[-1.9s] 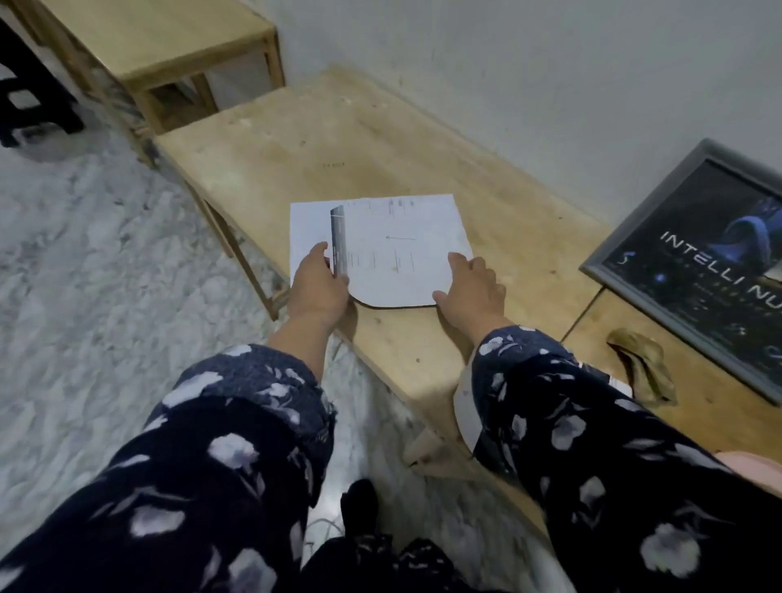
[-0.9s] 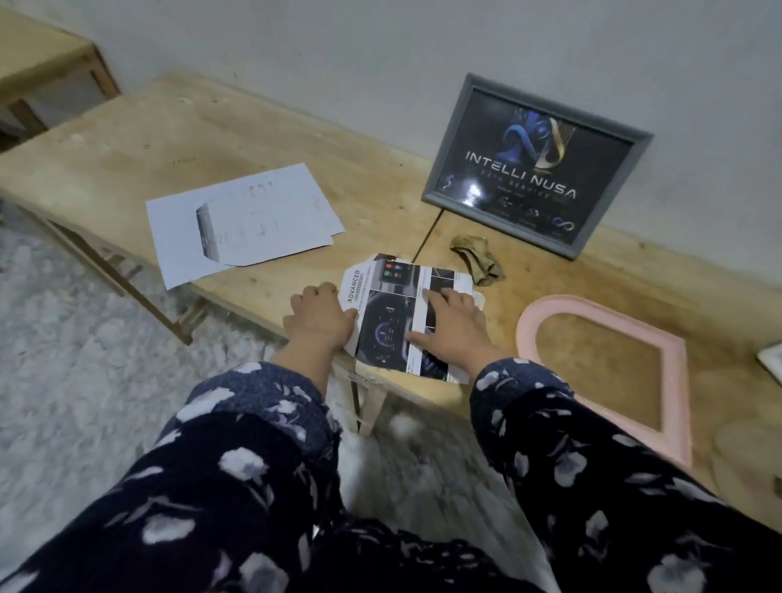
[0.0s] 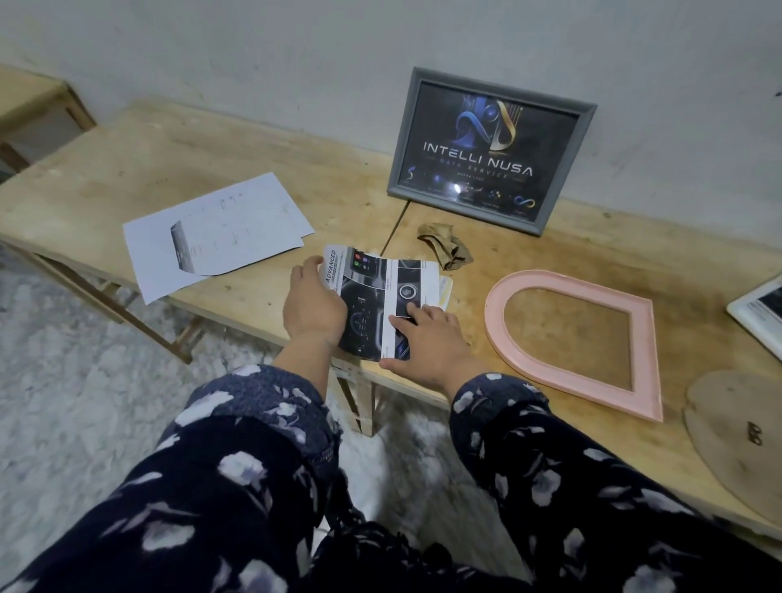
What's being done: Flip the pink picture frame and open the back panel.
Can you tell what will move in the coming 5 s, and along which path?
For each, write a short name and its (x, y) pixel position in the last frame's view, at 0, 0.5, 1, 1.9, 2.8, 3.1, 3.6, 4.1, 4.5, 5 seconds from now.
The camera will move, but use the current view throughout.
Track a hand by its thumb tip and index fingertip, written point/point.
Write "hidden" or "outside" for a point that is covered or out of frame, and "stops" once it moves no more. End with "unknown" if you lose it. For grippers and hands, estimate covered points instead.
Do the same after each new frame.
arch-shaped car brochure print: (379, 303) (378, 272) (529, 298) (564, 331) (552, 324) (552, 324) (552, 324) (552, 324) hidden hidden
brown arched backing board: (739, 440) (739, 440) (739, 440) (739, 440) (720, 433) (715, 432) (666, 382) (555, 294) (548, 309) (542, 329)
left hand: (328, 287)/(315, 254) (322, 269)/(314, 235) (472, 288)/(463, 256) (525, 330)/(518, 305) (732, 432)/(702, 403) (746, 446)/(704, 401) (680, 389)/(645, 342) (535, 302)/(506, 259) (537, 324)/(500, 271) (530, 338)/(498, 305)
right hand: (379, 358)/(391, 312) (438, 333)/(404, 284) (599, 369)/(568, 308) (609, 377)/(605, 347) outside outside outside (679, 346)/(694, 324) (668, 356)/(679, 335) (644, 392)/(637, 361)

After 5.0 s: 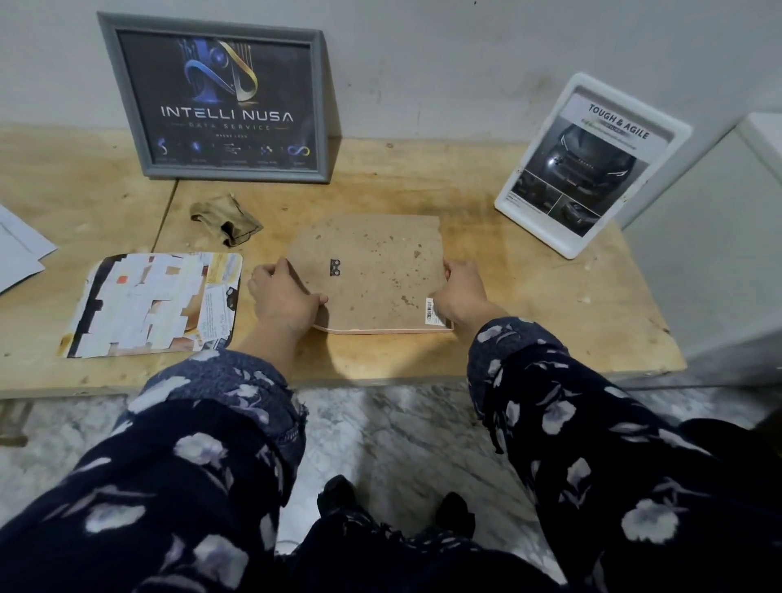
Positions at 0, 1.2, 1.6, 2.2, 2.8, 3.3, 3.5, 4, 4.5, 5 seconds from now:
arch-shaped car brochure print: hidden hidden hidden hidden hidden (305, 156) (343, 178) (357, 238) (353, 248) (341, 254)
pink arched picture frame: (376, 331) (376, 331) (376, 331) (376, 331) (368, 278) (321, 165) (352, 184) (363, 245) (360, 259) (357, 256)
left hand: (325, 290)/(289, 267) (329, 302)/(322, 243) (328, 301)/(323, 237) (325, 286)/(330, 251) (322, 282)/(308, 256) (281, 185)/(264, 187) (291, 173)/(294, 191) (327, 235)/(304, 232) (302, 242)/(293, 242) (222, 275)/(189, 243)
right hand: (440, 303)/(433, 277) (443, 290)/(415, 233) (436, 294)/(413, 235) (402, 295)/(385, 268) (367, 332)/(365, 320) (350, 144)/(365, 141) (412, 135)/(416, 141) (423, 244)/(410, 240) (410, 249)/(431, 222) (261, 228)/(240, 225)

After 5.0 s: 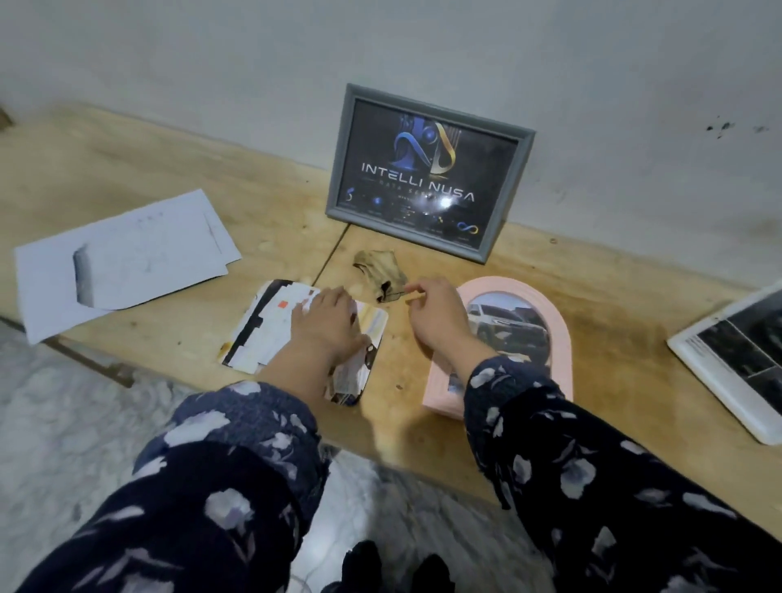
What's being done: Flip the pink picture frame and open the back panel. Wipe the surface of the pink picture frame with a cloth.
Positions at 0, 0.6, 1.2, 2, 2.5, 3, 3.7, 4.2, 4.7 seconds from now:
crumpled tan cloth: (381, 274) (373, 258) (489, 264) (473, 293) (448, 348) (446, 382) (469, 411) (510, 425) (533, 358)
left hand: (368, 330)/(347, 289) (353, 312)/(334, 294) (437, 340)/(404, 308) (475, 413)/(432, 335) (478, 416)/(434, 336) (469, 416)/(435, 336) (473, 422)/(439, 338) stops
right hand: (418, 298)/(399, 289) (379, 275)/(373, 265) (487, 273)/(504, 240) (488, 317)/(463, 287) (471, 373)/(438, 336) (460, 407)/(430, 378) (493, 420)/(461, 395) (540, 437)/(500, 410) (547, 376)/(524, 361)

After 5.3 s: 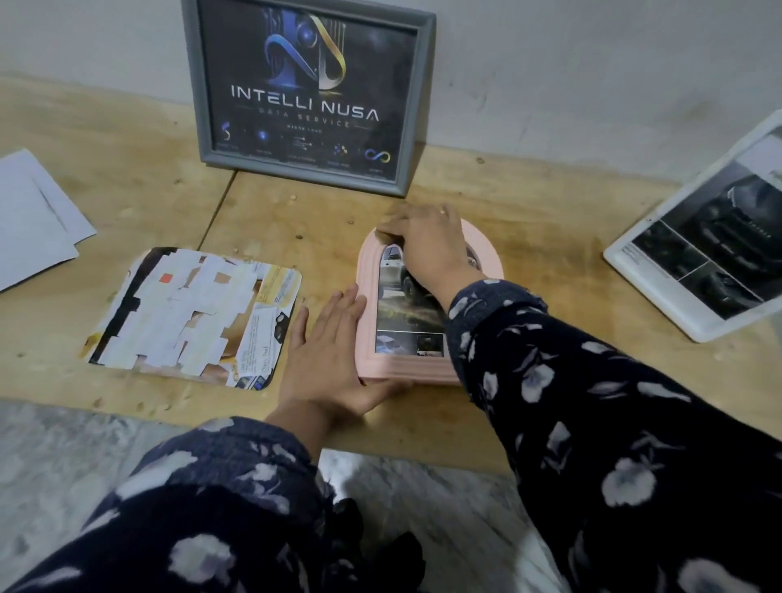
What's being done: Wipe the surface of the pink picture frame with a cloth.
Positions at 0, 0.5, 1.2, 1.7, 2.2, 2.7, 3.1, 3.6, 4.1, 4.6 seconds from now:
crumpled tan cloth: (391, 229) (459, 237) (494, 315) (496, 380) (458, 266) (417, 245) (404, 296) (434, 243) (409, 261) (405, 334)
right hand: (404, 233)/(378, 233) (477, 252)/(448, 239) (500, 341)/(483, 314) (504, 415)/(479, 378) (479, 281)/(468, 247) (426, 257)/(406, 237) (402, 315)/(393, 310) (456, 250)/(431, 233) (419, 282)/(396, 271) (423, 331)/(403, 322)

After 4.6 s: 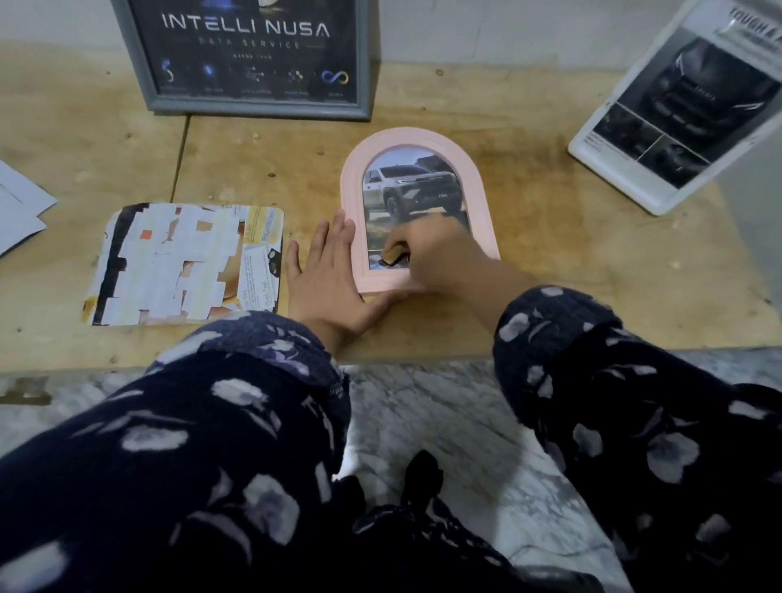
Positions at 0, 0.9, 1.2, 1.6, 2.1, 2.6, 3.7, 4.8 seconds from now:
arch-shaped car brochure print: (413, 202) (413, 202) (413, 202) (413, 202) (413, 202) (413, 202) (451, 195) outside
pink arched picture frame: (417, 210) (417, 210) (417, 210) (417, 210) (417, 210) (417, 210) (420, 217) outside
crumpled tan cloth: (395, 252) (430, 214) (432, 241) (441, 148) (446, 237) (409, 243) (475, 210) (136, 113)
left hand: (405, 282)/(348, 217) (402, 281)/(347, 216) (405, 282)/(348, 217) (405, 284)/(348, 217) (406, 282)/(348, 216) (404, 285)/(344, 216) (347, 203)/(343, 220) outside
right hand: (411, 244)/(390, 241) (441, 235)/(426, 220) (453, 239)/(427, 225) (463, 164)/(440, 140) (466, 237)/(460, 224) (426, 246)/(425, 237) (489, 194)/(489, 196) (148, 118)/(118, 100)

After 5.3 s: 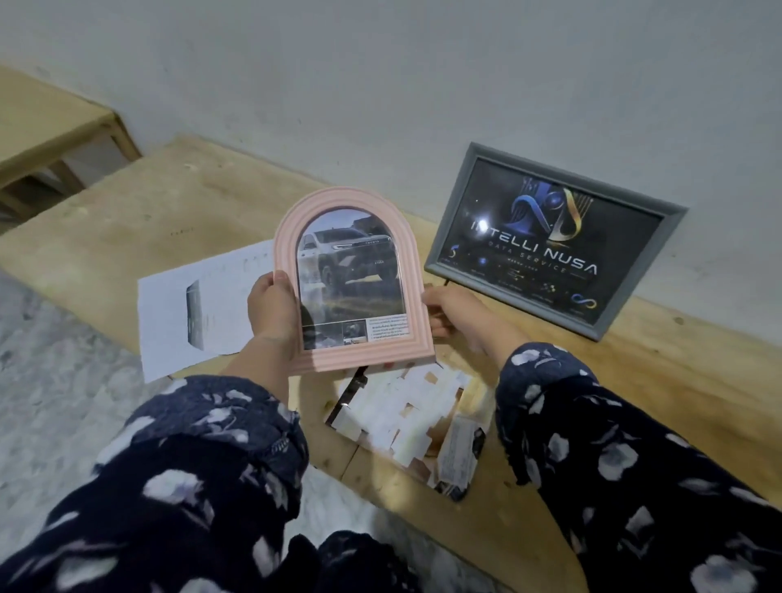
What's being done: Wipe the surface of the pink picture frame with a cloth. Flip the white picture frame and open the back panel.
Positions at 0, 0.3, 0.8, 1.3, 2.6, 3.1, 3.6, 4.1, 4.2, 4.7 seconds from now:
arch-shaped car brochure print: (352, 279) (446, 273) (690, 310) (769, 326) outside stops
pink arched picture frame: (352, 282) (445, 275) (688, 311) (767, 324) outside stops
crumpled tan cloth: (429, 292) (426, 298) (422, 308) stops
white rectangular picture frame: outside outside outside outside outside outside outside outside (780, 540) (716, 551)
left hand: (275, 280)/(290, 294) (372, 259)/(383, 274) (597, 276)/(603, 284) (685, 290)/(674, 286) outside outside outside outside/(651, 387) (776, 457)/(637, 401) (697, 537)/(618, 466)
right hand: (425, 300)/(413, 304) (507, 327)/(495, 320) (750, 389)/(741, 373) outside outside outside outside outside outside outside

